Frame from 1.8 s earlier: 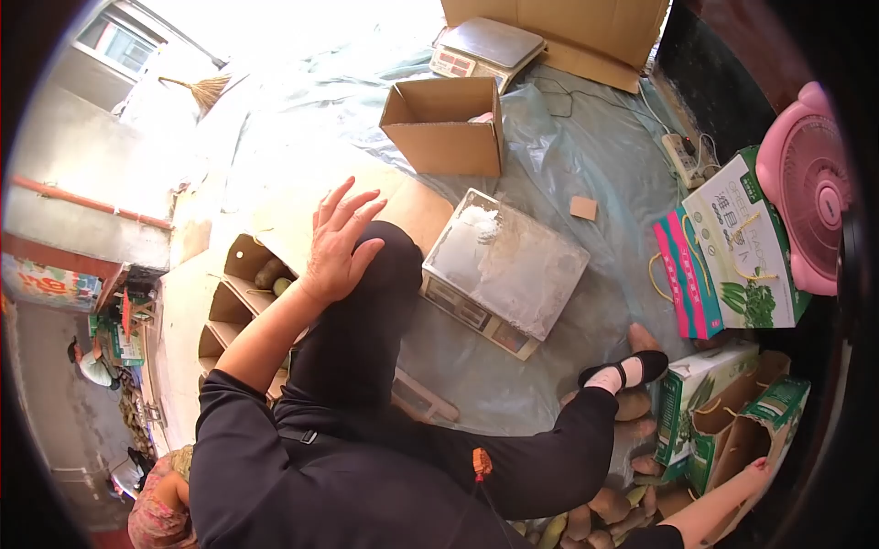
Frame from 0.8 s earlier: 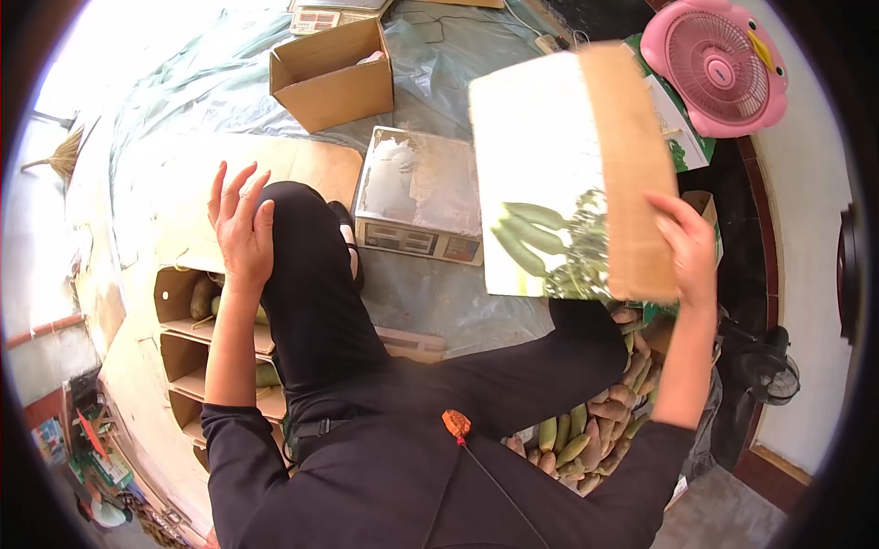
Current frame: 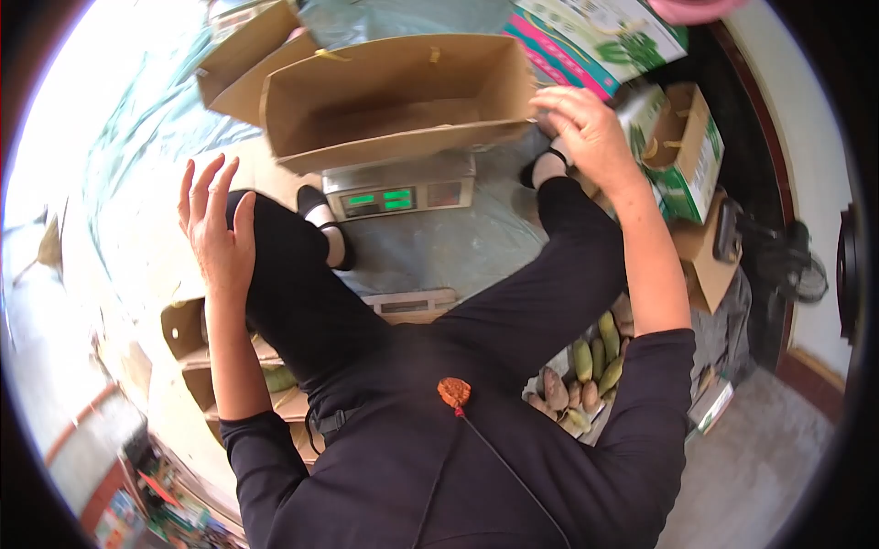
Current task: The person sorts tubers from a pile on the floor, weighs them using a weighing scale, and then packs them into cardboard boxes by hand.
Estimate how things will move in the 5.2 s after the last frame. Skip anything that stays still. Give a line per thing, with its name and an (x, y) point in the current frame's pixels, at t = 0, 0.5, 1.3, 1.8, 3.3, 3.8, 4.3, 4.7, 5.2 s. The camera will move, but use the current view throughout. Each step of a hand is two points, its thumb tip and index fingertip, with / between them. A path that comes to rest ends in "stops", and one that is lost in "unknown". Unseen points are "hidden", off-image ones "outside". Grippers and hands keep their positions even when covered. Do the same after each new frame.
green and white carton with yellow handles: (398, 103) (398, 103) (400, 99) (406, 104) (394, 122) (390, 127) (405, 119) (408, 118) (402, 125)
purplish brown radish: hidden (577, 226) (559, 213) hidden (333, 160) (355, 159) stops
left hand: (245, 192)/(236, 161) (369, 143)/(380, 98) (371, 155)/(377, 135) (376, 155)/(377, 150) (354, 179)/(367, 172) (363, 169)/(370, 165) (375, 167)/(381, 159) (376, 165)/(381, 157) (364, 165)/(373, 157)
right hand: (556, 117)/(542, 105) (589, 276)/(586, 270) (566, 225)/(566, 211) (552, 223)/(555, 207) (354, 164)/(343, 136) (415, 83)/(403, 55) (595, 203)/(599, 203) (585, 214)/(594, 224) (599, 201)/(595, 208)

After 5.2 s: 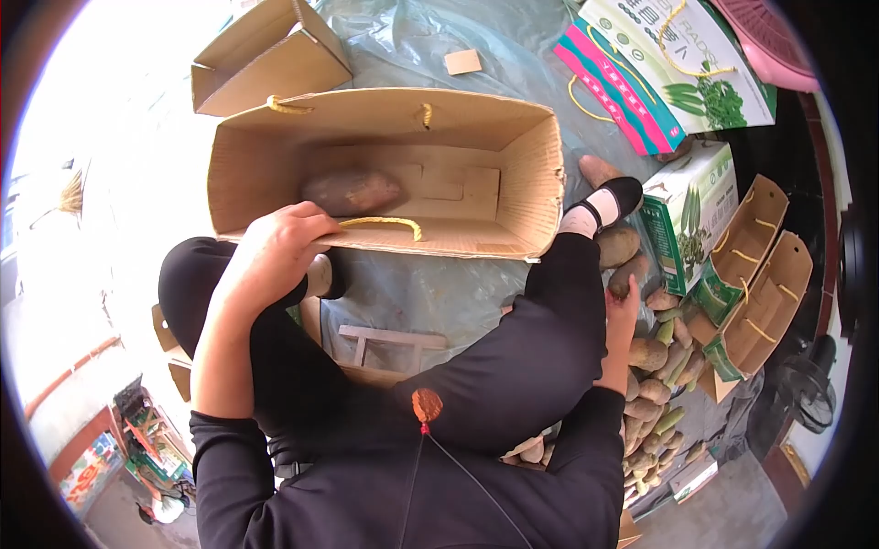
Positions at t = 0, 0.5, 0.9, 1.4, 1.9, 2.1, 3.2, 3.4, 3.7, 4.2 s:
green and white carton with yellow handles: (389, 172) (359, 176) (341, 174) (330, 179) (333, 184) (332, 185) (342, 177) (339, 179) (348, 180) (337, 182)
long pinkish brown radish: (628, 276) (678, 226) (437, 176) (437, 181) (447, 186) stops
left hand: (316, 243)/(329, 230) (314, 248)/(321, 236) (314, 249)/(322, 241) (323, 252)/(328, 245) (323, 256)/(328, 250) (315, 262)/(326, 252) stops
right hand: (630, 276)/(624, 279) (690, 299)/(680, 258) (453, 204)/(472, 192) (451, 211)/(464, 176) (597, 94)/(590, 59) (643, 206)/(645, 200) (543, 276)/(563, 264) (543, 283)/(564, 270) (570, 301)/(600, 290) (466, 249)/(523, 81)

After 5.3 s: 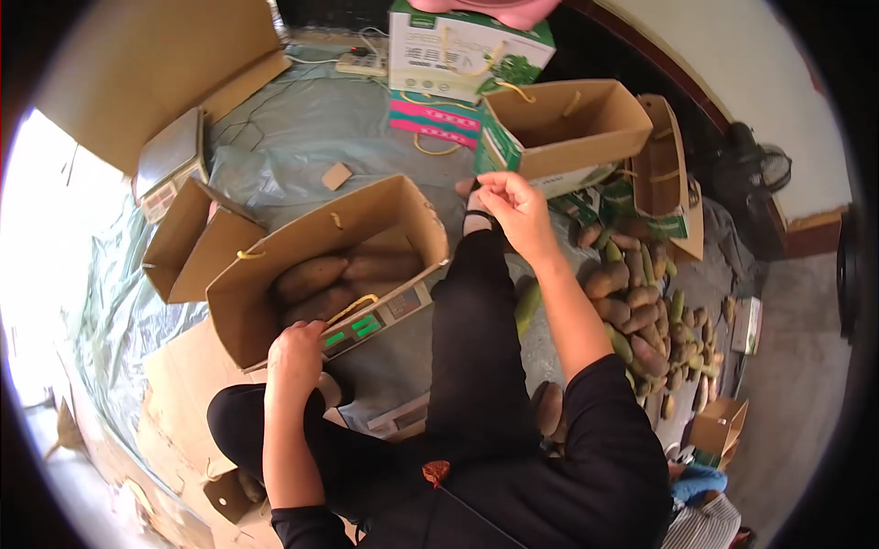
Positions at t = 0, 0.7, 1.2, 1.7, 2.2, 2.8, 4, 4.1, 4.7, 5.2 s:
green and white carton with yellow handles: (330, 268) (344, 271) (337, 266) (327, 271) (318, 274) (303, 285) (344, 268) (345, 267) (339, 258) (323, 267)
green radish: (527, 305) (527, 305) (529, 297) (539, 287) (550, 212) (352, 257) (355, 247) stops
long green radish: (618, 343) (618, 343) (618, 343) (618, 343) (618, 343) (618, 343) (618, 343) (618, 343) (586, 285) (551, 298)
right hand: (481, 199)/(479, 186) (495, 322)/(495, 318) (522, 325)/(517, 317) (523, 316)/(518, 301) (541, 229)/(557, 202) (356, 262)/(328, 237) (534, 307)/(532, 307) (544, 304)/(545, 304) (565, 290)/(567, 297) (564, 305)/(554, 311)

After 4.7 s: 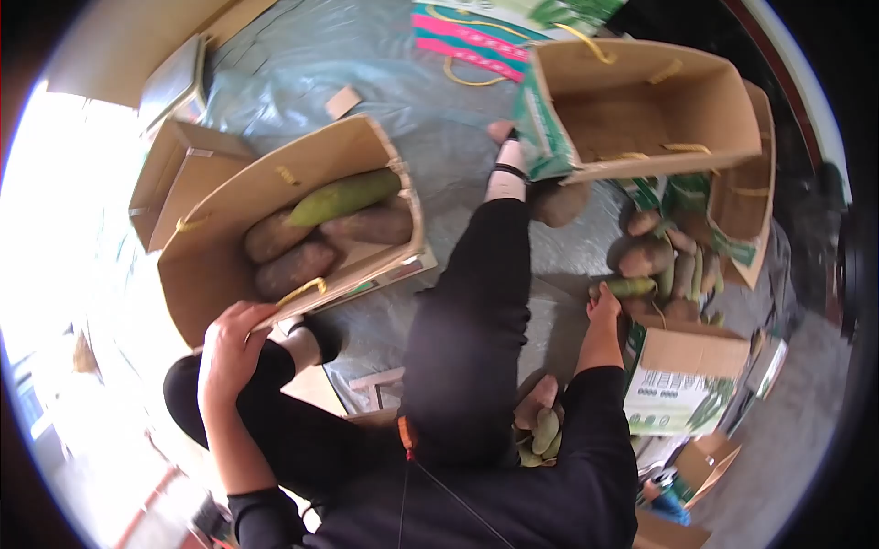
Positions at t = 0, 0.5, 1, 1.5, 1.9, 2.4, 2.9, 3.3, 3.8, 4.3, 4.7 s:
green and white carton with yellow handles: (291, 231) (271, 242) (267, 248) (263, 251) (266, 250) (259, 262) (263, 262) (276, 261) (290, 252) (290, 238) (288, 243)
long green radish: (625, 288) (584, 296) (569, 231) (304, 263) (326, 269) stops
left hand: (266, 330)/(271, 312) (260, 333)/(264, 317) (261, 336)/(263, 324) (260, 336)/(262, 323) (264, 337)/(264, 325) (274, 350)/(263, 324) (269, 345)/(257, 314) (272, 347)/(260, 313) (272, 339)/(268, 308) (261, 315)/(257, 289) (251, 312)/(255, 290)
right hand: (600, 279)/(600, 287) (592, 308)/(580, 309) (580, 374)/(579, 282) (313, 263)/(320, 232) (397, 197)/(392, 163) (525, 272)/(521, 265) (530, 310)/(527, 304) (519, 326)/(516, 321) (540, 334)/(539, 327) (573, 394)/(575, 390) (567, 415)/(580, 394)

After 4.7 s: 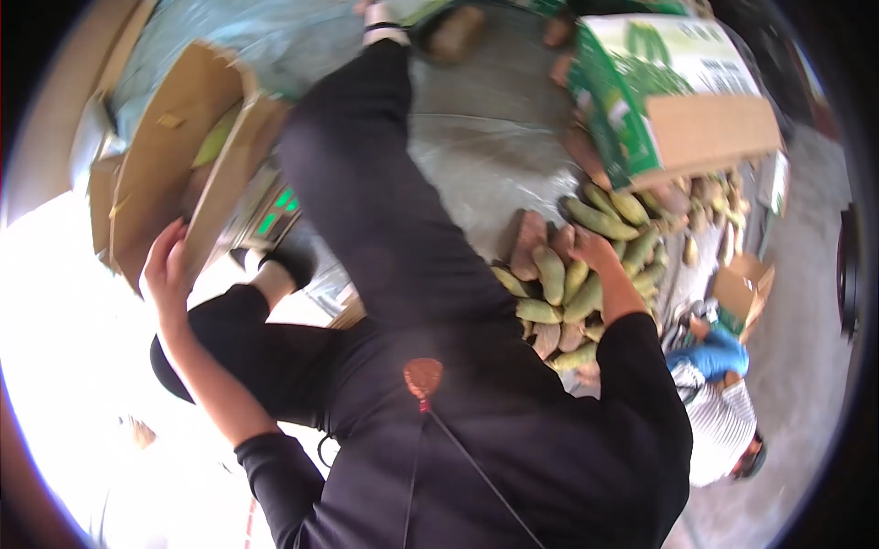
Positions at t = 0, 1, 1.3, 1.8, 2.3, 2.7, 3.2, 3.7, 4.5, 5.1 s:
green and white carton with yellow handles: (190, 172) (171, 189) (167, 191) (159, 207) (166, 198) (166, 198) (166, 198) (167, 201) (146, 236) (224, 421)
green radish with yellowish tip: (596, 220) (560, 226) (456, 5) (179, 157) (232, 172) stops
left hand: (177, 241)/(177, 224) (186, 275)/(176, 263) (183, 284)/(174, 270) (181, 286)/(173, 270) (169, 275)/(158, 259) (143, 266)/(136, 254) (103, 293)/(97, 286) (135, 276)/(144, 290) (146, 304)/(154, 306) (259, 446)/(267, 446)
right hand: (567, 250)/(572, 223) (590, 198)/(579, 206) outside (67, 161)/(71, 173) (138, 79)/(140, 77) (185, 16)/(190, 12) (199, 50)/(228, 33) (217, 81)/(257, 42) (154, 100)/(174, 79) (184, 373)/(184, 361)

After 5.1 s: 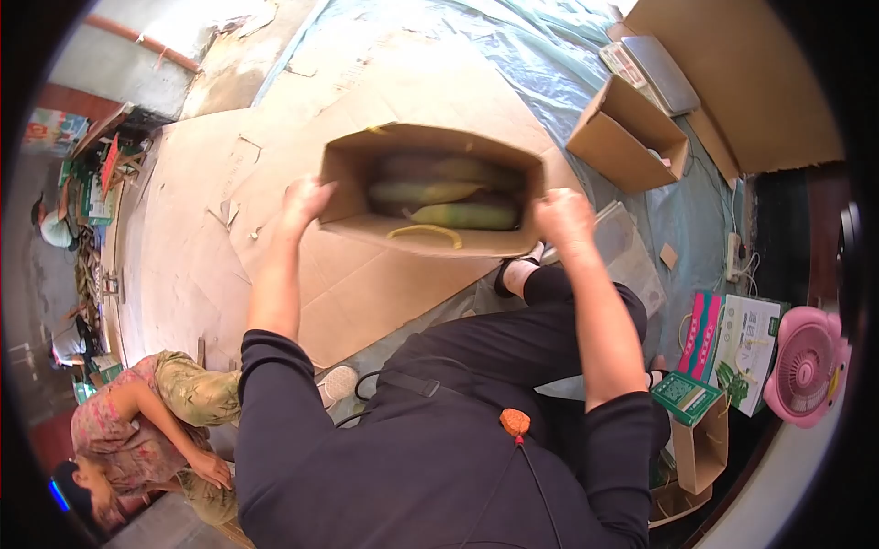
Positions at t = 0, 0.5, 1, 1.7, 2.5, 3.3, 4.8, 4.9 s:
green and white carton with yellow handles: (433, 189) (314, 288) (319, 290) hidden hidden hidden hidden hidden
green and white carton with side holes: (678, 500) (678, 500) (678, 500) (678, 500) (602, 534) (781, 485) (679, 317) (679, 315)
green and white carton with yellow handles: (694, 428) (694, 428) (694, 428) (694, 428) (694, 428) (694, 428) (717, 426) (735, 407)
left hand: (336, 185)/(325, 189) (252, 257)/(245, 255) (394, 254)/(392, 238) (390, 316)/(386, 307) (547, 227)/(550, 225) (723, 339)/(738, 341) (631, 299)/(635, 305) (630, 299)/(634, 305)
right hand: (542, 203)/(547, 205) (406, 277)/(421, 275) (583, 187)/(582, 191) (695, 450)/(694, 450) (587, 541)/(585, 540) (724, 530)/(731, 528) (711, 441)/(714, 439) (726, 421)/(731, 421)

